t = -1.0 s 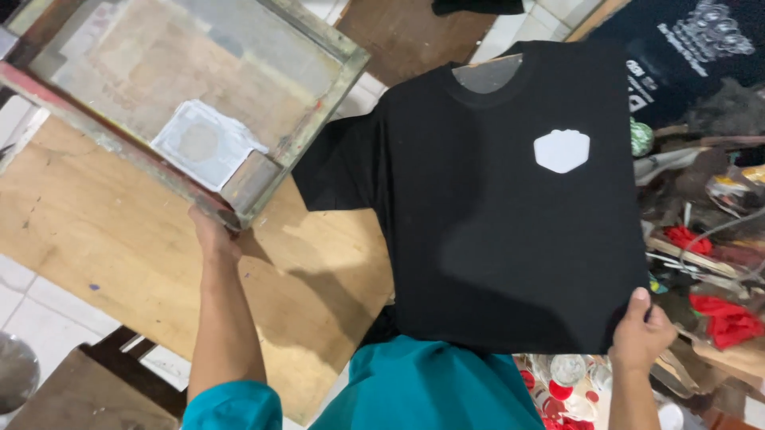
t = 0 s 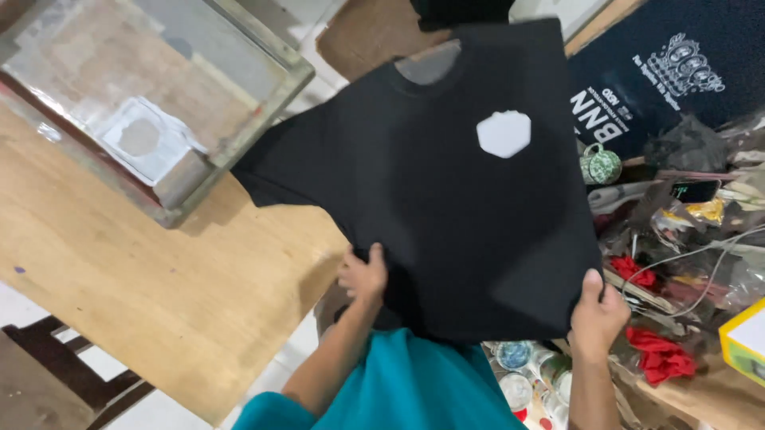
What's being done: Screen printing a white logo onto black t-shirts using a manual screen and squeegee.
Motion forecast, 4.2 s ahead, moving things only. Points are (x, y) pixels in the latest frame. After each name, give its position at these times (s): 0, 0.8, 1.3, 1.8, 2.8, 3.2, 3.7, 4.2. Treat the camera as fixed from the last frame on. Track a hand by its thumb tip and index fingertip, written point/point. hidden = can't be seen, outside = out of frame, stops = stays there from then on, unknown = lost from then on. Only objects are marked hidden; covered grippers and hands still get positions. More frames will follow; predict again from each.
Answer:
black t-shirt with white logo on a board: (460, 191) (469, 189) (514, 224) (558, 225) outside outside outside outside
wooden screen printing frame: (137, 78) (144, 86) (134, 92) (158, 72) stops
left hand: (378, 245)/(352, 250) (132, 219)/(162, 217) (138, 222)/(160, 218) (378, 206)/(376, 200) (418, 4)/(413, 34) outside (360, 11)/(352, 31) outside/(403, 5)
right hand: (599, 273)/(593, 305) (600, 284)/(594, 316) (630, 370)/(613, 383) (659, 391)/(632, 413) outside outside outside outside

